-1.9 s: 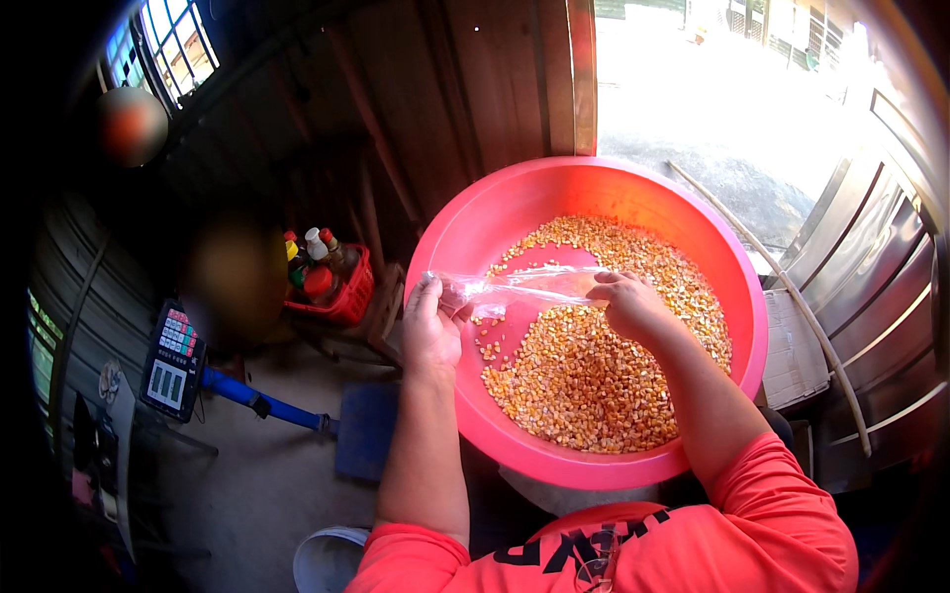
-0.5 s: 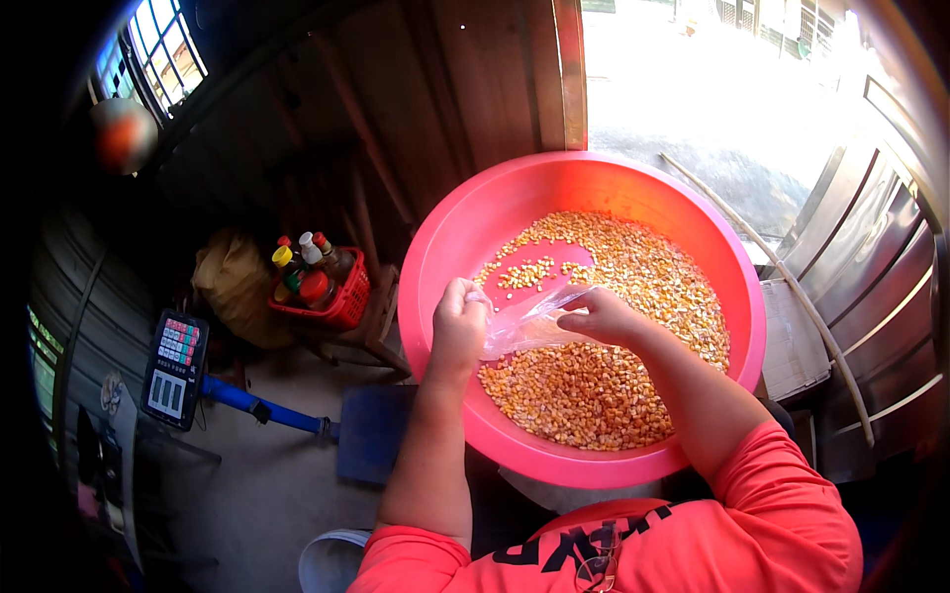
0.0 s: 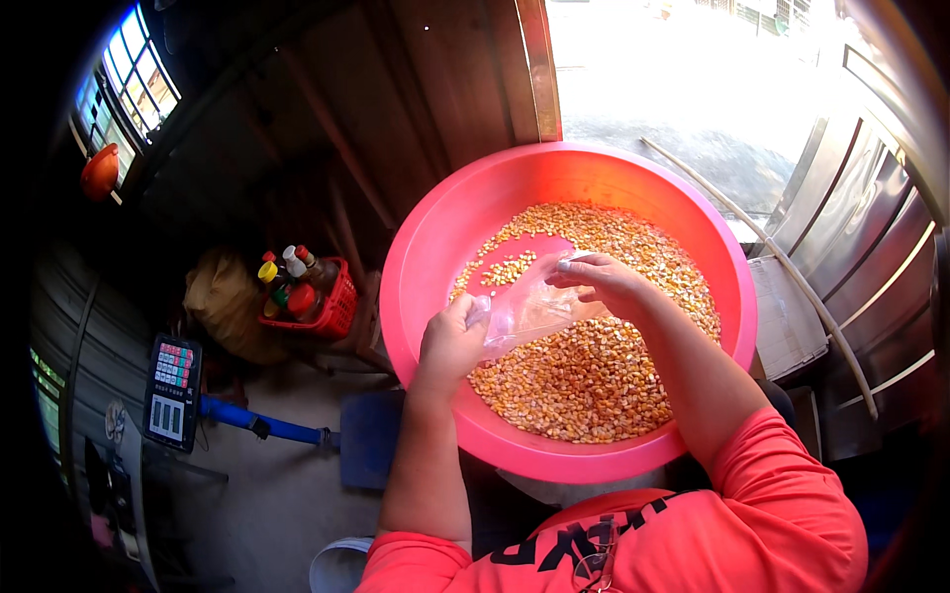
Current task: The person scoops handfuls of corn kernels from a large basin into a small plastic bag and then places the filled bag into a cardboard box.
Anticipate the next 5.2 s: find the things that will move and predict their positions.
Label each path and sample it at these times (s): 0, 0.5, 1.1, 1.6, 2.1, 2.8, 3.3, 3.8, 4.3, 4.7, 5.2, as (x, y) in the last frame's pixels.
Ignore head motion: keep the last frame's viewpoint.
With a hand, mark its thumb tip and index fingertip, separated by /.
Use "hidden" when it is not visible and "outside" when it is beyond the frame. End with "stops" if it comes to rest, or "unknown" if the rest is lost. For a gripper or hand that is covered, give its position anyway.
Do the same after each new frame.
small clear plastic bag: (527, 308) (512, 311) (504, 267) (526, 280) (549, 277) (553, 283) (548, 285) (534, 282) (546, 281) (548, 289) (544, 277)
left hand: (486, 312)/(480, 310) (456, 289)/(452, 305) (445, 249)/(452, 248) (471, 259)/(480, 262) (510, 270)/(518, 271) (503, 259)/(514, 258) (488, 256)/(497, 255) (499, 267)/(507, 267) (498, 265)/(507, 265) (490, 263)/(499, 263) (500, 261)/(508, 258)
right hand: (562, 265)/(551, 269) (560, 285)/(545, 289) (556, 296)/(558, 293) (568, 364)/(559, 362) (552, 321)/(547, 320) (537, 379)/(523, 372) (566, 390)/(548, 389) (549, 307)/(545, 299) (554, 344)/(548, 338) (566, 398)/(554, 391) (544, 330)/(542, 326)

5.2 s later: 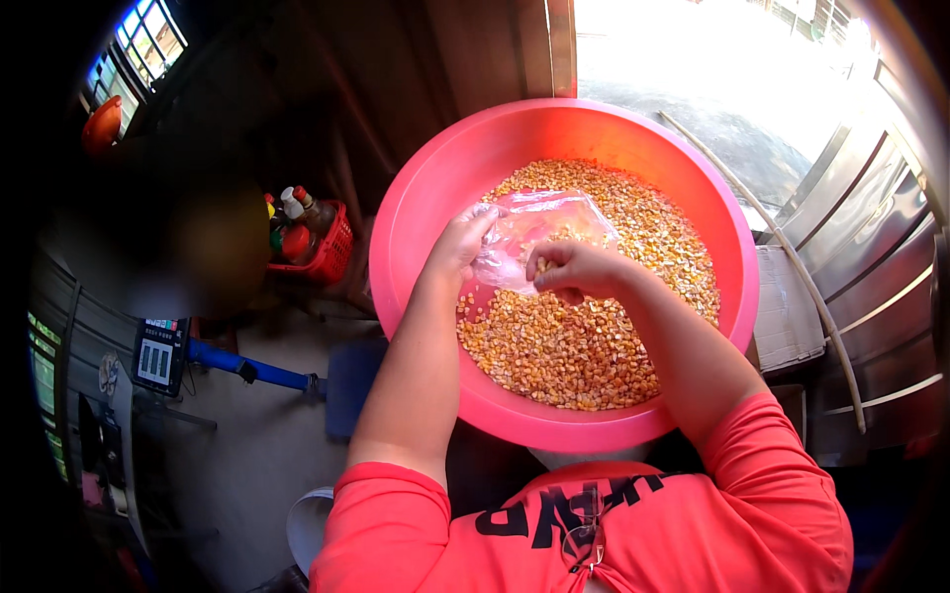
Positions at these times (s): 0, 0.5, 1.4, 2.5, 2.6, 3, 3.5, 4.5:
right hand: (535, 284)/(534, 280) (546, 308)/(546, 306) (539, 301)/(538, 295) (550, 369)/(533, 357) (552, 364)/(534, 359) (537, 289)/(532, 285) (534, 281)/(529, 278) (538, 314)/(544, 313)

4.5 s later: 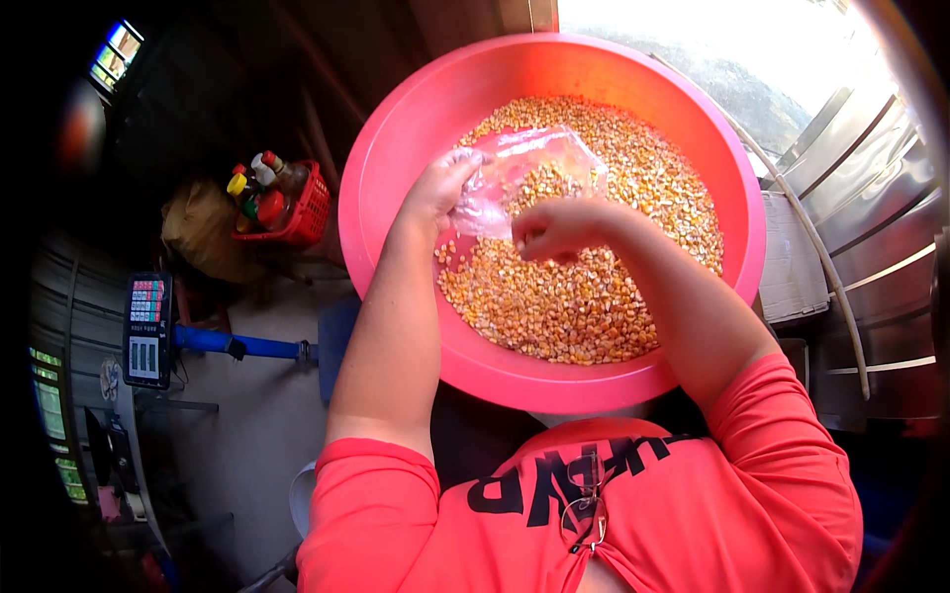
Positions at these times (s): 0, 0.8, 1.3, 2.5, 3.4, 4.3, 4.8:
small clear plastic bag: (531, 178) (533, 182) (534, 182) (535, 179) (539, 185) (558, 176) (548, 186)
left hand: (481, 158)/(490, 161) (485, 154)/(497, 159) (488, 156)/(498, 159) (490, 156)/(501, 159) (496, 158)/(505, 162) (539, 191)/(539, 196) (519, 166)/(522, 171)
right hand: (528, 258)/(534, 256) (531, 348)/(511, 340) (541, 342)/(531, 346) (546, 258)/(534, 256) (683, 220)/(672, 207) outside (620, 152)/(612, 151)

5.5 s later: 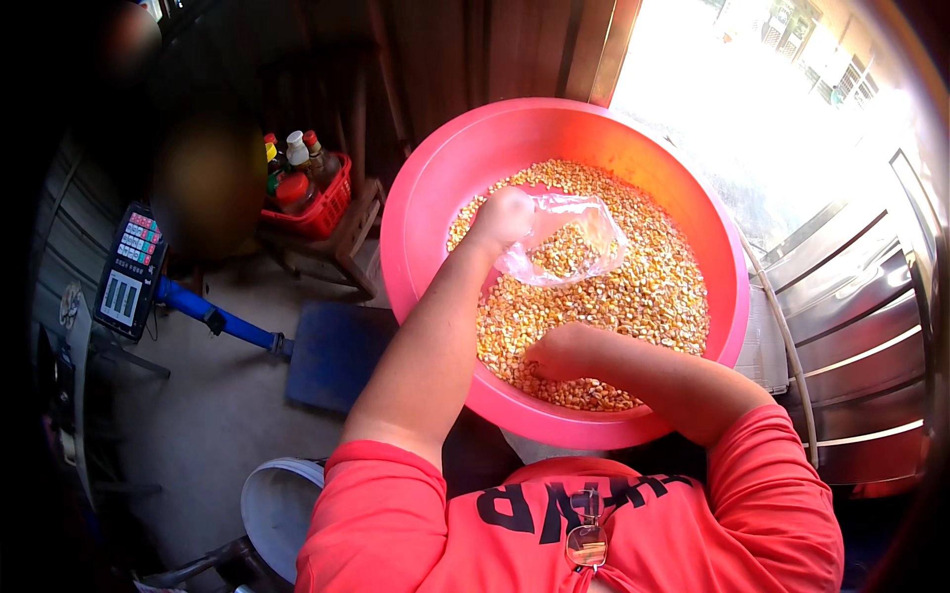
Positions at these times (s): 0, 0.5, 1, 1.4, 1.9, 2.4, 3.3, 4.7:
small clear plastic bag: (564, 242) (565, 239) (551, 246) (574, 248) (579, 240) (582, 249) (586, 240) (576, 235)
left hand: (528, 207)/(528, 212) (540, 216)/(541, 221) (538, 218)/(536, 220) (565, 228)/(553, 224) (563, 209)/(563, 206) (577, 220)/(572, 219) (566, 208)/(565, 211) (543, 225)/(545, 227)
right hand: (543, 371)/(545, 365) (556, 260)/(553, 272) (580, 250)/(572, 249) (560, 355)/(549, 339) (576, 352)/(570, 351) (595, 226)/(593, 224) (580, 321)/(574, 314) (567, 287)/(562, 284)

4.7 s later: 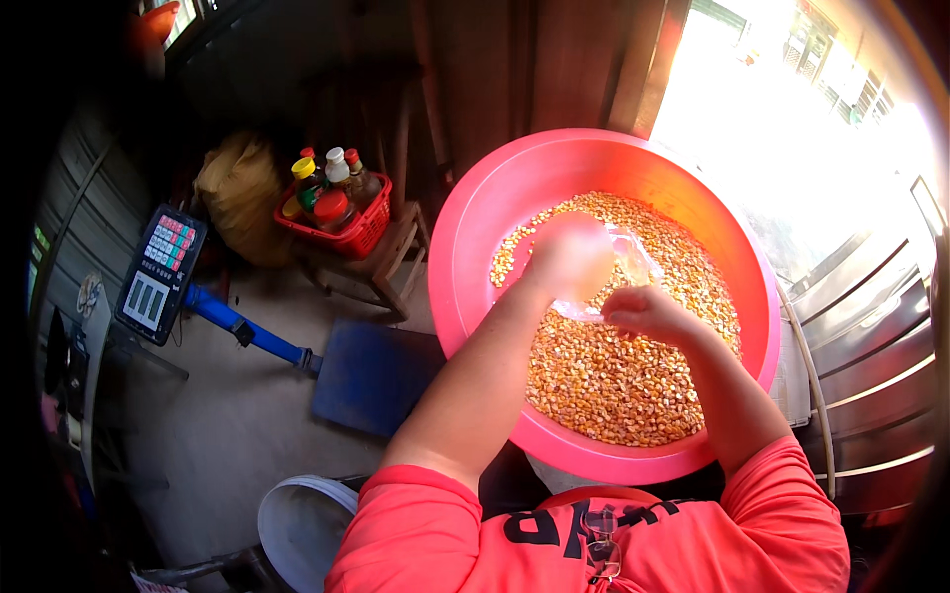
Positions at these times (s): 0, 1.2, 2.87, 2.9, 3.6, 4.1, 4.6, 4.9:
small clear plastic bag: (620, 270) (606, 273) (594, 273) (593, 273) (602, 274) (595, 270) (599, 270) (602, 274)
left hand: (589, 259)/(590, 261) (592, 262)/(593, 260) (578, 251)/(574, 253) stops
right hand: (610, 322)/(605, 318) (618, 278)/(607, 262) (625, 275)/(617, 259) (626, 274)/(617, 258) (578, 407)/(564, 401) (615, 281)/(606, 269) (603, 330)/(590, 324) (575, 402)/(563, 388)

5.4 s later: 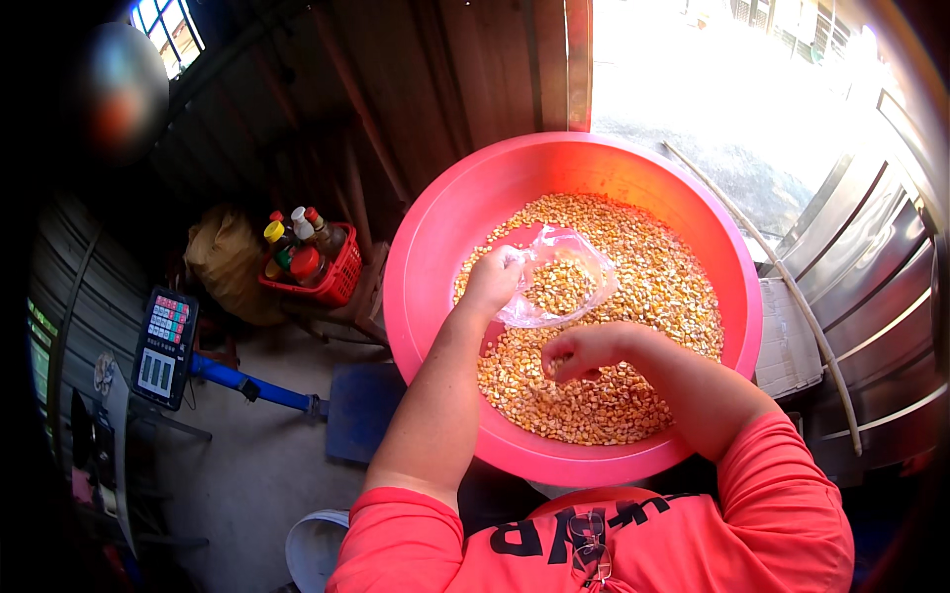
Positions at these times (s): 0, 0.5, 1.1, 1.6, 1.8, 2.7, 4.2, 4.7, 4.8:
right hand: (559, 383)/(553, 379) (565, 290)/(555, 265) (562, 419)/(556, 408) (552, 353)/(551, 351) (571, 287)/(561, 270) (570, 420)/(558, 409) (560, 415)/(547, 398) (567, 408)/(561, 402) (561, 386)/(557, 381)

